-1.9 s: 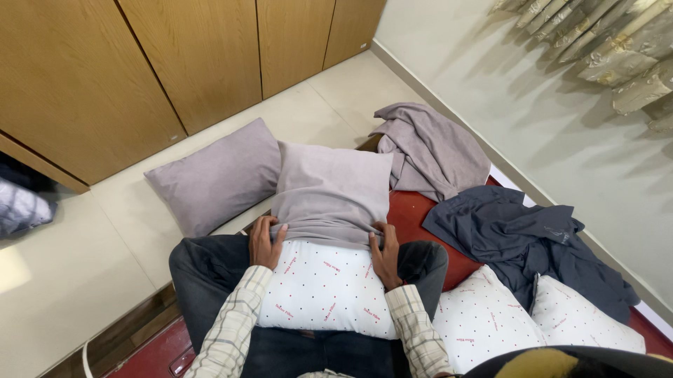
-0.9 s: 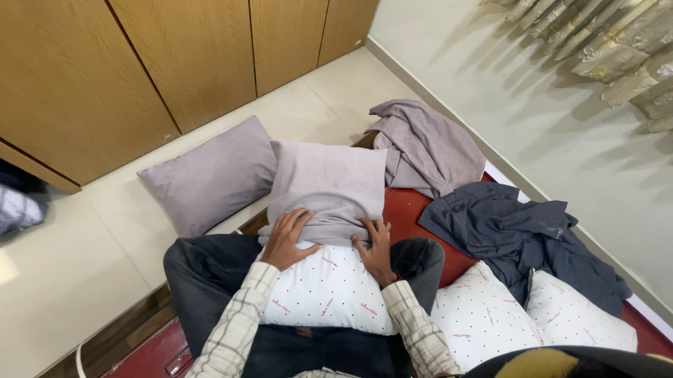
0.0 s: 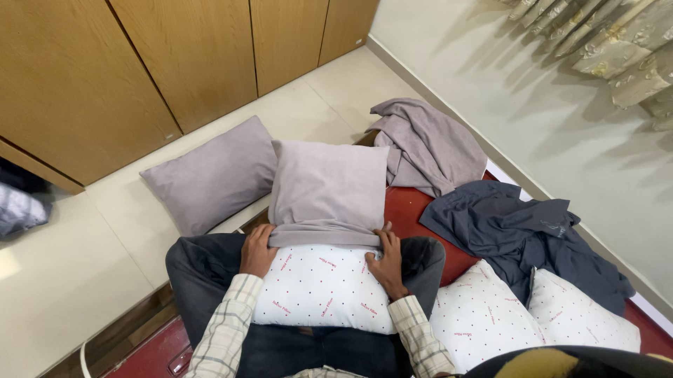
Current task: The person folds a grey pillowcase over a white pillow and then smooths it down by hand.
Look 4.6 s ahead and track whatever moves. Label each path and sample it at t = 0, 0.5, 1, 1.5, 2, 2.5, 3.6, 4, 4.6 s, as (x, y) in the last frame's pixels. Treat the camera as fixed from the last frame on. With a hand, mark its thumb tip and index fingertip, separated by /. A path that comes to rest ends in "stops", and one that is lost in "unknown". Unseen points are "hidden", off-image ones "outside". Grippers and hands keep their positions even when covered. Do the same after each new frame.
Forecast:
grey pillowcase: (329, 194) (331, 196) (330, 194) (337, 180) (330, 189) (331, 188) (326, 178) (327, 183) (325, 184)
white dotted pillow: (324, 287) (323, 289) (324, 288) (332, 266) (330, 274) (327, 275) (339, 262) (339, 268) (340, 271)
left hand: (280, 243)/(274, 225) (285, 253)/(277, 216) (280, 240)/(277, 216) (292, 216)/(286, 199) (276, 229)/(267, 224) (275, 238)/(263, 223) (322, 228)/(322, 218) (327, 220)/(321, 214) (341, 237)/(339, 232)
right hand: (369, 256)/(372, 233) (371, 256)/(373, 236) (352, 256)/(368, 230) (371, 220)/(378, 207) (380, 240)/(379, 222) (380, 240)/(386, 217) (373, 219)/(375, 213) (370, 215)/(374, 212) (353, 236)/(353, 227)

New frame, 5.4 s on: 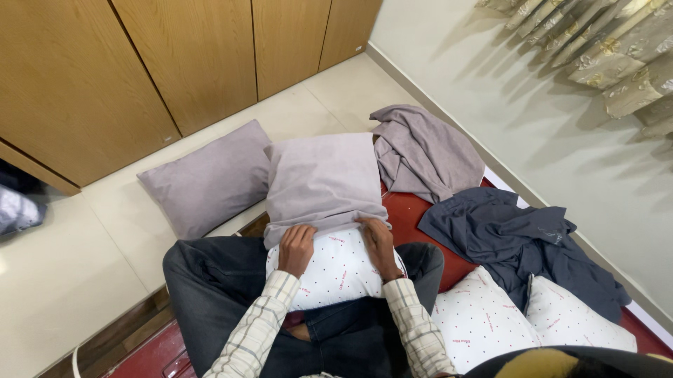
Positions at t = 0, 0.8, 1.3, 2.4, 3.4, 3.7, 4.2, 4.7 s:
white dotted pillow: (335, 270) (337, 268) (331, 276) (334, 277) (344, 272) (344, 271) (316, 274) (315, 274)
left hand: (308, 236)/(313, 229) (321, 237)/(320, 227) (326, 244)/(324, 237) (309, 273)/(296, 256) (360, 285)/(343, 240) (361, 282)/(345, 240) (384, 277)/(379, 239) (380, 275)/(372, 246)
right hand: (364, 228)/(359, 221) (378, 224)/(373, 221) (342, 236)/(334, 227) (379, 236)/(373, 226) (388, 251)/(389, 245) (387, 249)/(388, 244) (384, 256)/(385, 248) (382, 257)/(383, 244)

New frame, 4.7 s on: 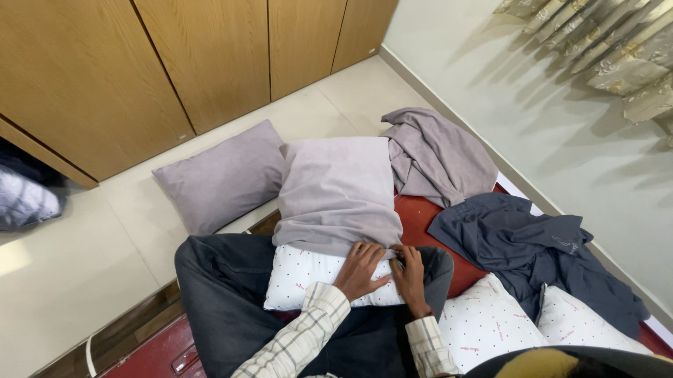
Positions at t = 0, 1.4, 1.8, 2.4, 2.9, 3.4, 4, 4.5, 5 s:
white dotted pillow: (325, 274) (320, 274) (317, 274) (315, 273) (307, 272) (335, 276) (326, 281) (321, 283) (352, 281)
left hand: (391, 278)/(383, 249) (374, 300)/(383, 267) (374, 298)/(382, 266) (371, 290)/(381, 266) (357, 263)/(365, 250) (306, 240)/(314, 229) (308, 247)/(314, 236) (282, 251)/(278, 240) (280, 249)/(285, 233)
right hand: (393, 260)/(394, 247) (397, 266)/(392, 252) (396, 270)/(392, 253) (397, 274)/(391, 255) (377, 265)/(376, 248) (353, 255)/(355, 244) (321, 251)/(322, 241) (321, 261)/(320, 250) (301, 311)/(291, 263)

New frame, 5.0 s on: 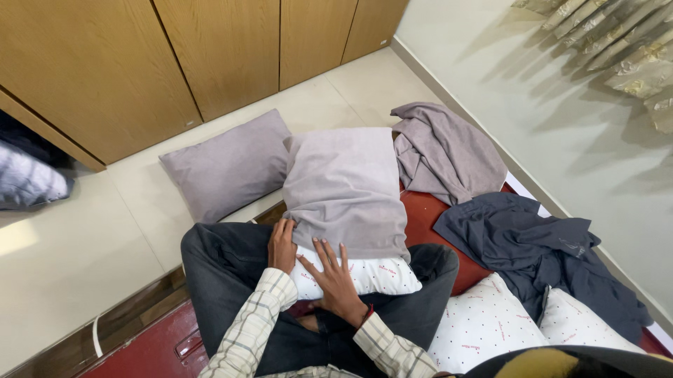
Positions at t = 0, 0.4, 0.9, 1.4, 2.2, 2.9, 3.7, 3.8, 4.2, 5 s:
grey pillowcase: (344, 191) (347, 190) (349, 188) (343, 185) (339, 183) (339, 184) (329, 192) (329, 192) (329, 196) (339, 197)
white dotted pillow: (360, 275) (369, 272) (335, 258) (319, 250) (314, 255) (333, 263) (330, 273) (332, 273) (331, 278) (332, 279)
left hand: (288, 239)/(294, 224) (292, 239)/(296, 226) (291, 236)/(287, 225) (284, 248)/(278, 232) (265, 247)/(276, 229) (323, 227)/(316, 229) (284, 226)/(281, 223) (286, 227)/(282, 222) (284, 222)/(285, 226) (290, 218)/(283, 219)
right hand: (307, 302)/(299, 254) (317, 277)/(319, 253) (332, 260)/(335, 240) (311, 265)/(317, 235) (308, 278)/(307, 234) (354, 220)/(357, 218) (374, 207)/(381, 206) (377, 203)/(386, 196) (383, 210)/(380, 216) (389, 225)/(393, 231)

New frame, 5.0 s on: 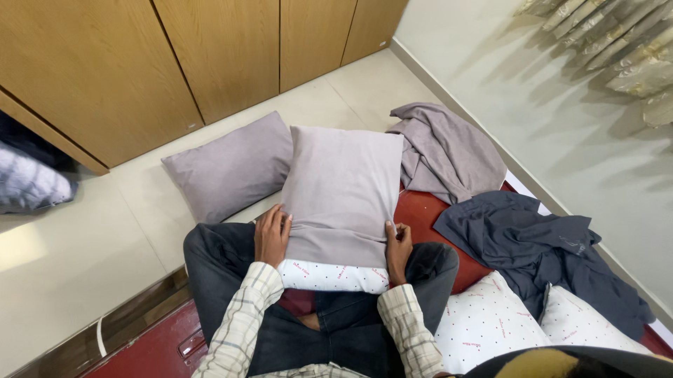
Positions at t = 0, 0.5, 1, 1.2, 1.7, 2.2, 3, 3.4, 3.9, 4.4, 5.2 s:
white dotted pillow: (332, 277) (300, 270) (309, 268) (308, 266) (301, 261) (301, 263) (298, 261) (296, 260) (284, 261) (286, 257) (324, 269)
left hand: (291, 217)/(284, 218) (362, 277)/(365, 239) (376, 297)/(384, 240) (370, 282)/(383, 238) (370, 264)/(373, 233) (372, 268)/(371, 237) (367, 266)/(369, 241) (369, 281)/(369, 247) (323, 265)/(342, 240) (345, 275)/(346, 251) (306, 243)/(315, 233)
right hand: (389, 224)/(394, 230) (383, 270)/(386, 251) (390, 256)/(389, 249) (391, 250)/(389, 246) (382, 253)/(387, 241) (380, 261)/(390, 249) (381, 284)/(381, 259) (371, 280)/(383, 254) (391, 288)/(383, 268) (358, 281)/(357, 258) (360, 265)/(354, 253)

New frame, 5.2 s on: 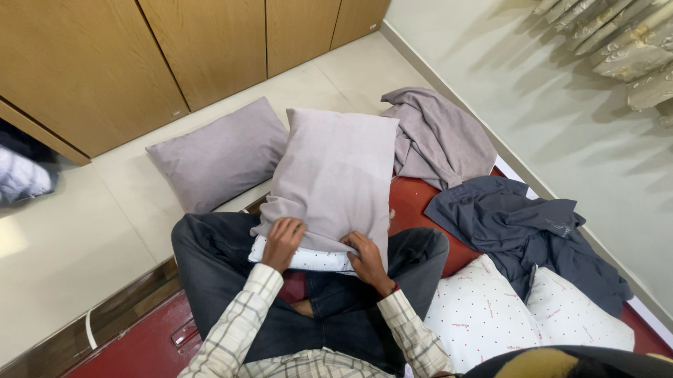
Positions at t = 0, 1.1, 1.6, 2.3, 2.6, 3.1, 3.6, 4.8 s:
grey pillowcase: (333, 184) (331, 189) (331, 190) (316, 188) (316, 192) (322, 193) (350, 191) (341, 187)
white dotted pillow: (313, 259) hidden hidden (299, 266) (308, 263) (311, 264) (313, 265) (318, 269)
left hand: (295, 234)/(304, 224) (260, 256)/(256, 240) (265, 248)/(259, 241) (258, 266)/(246, 235) (287, 263)/(297, 232) (272, 259)/(288, 239) (302, 258)/(305, 222) (265, 231)/(255, 227)
right hand: (350, 254)/(344, 242) (294, 259)/(297, 221) (299, 250)/(299, 216) (301, 261)/(298, 227) (329, 228)/(330, 217) (348, 219)/(358, 211) (392, 223)/(415, 199) (320, 233)/(338, 201)

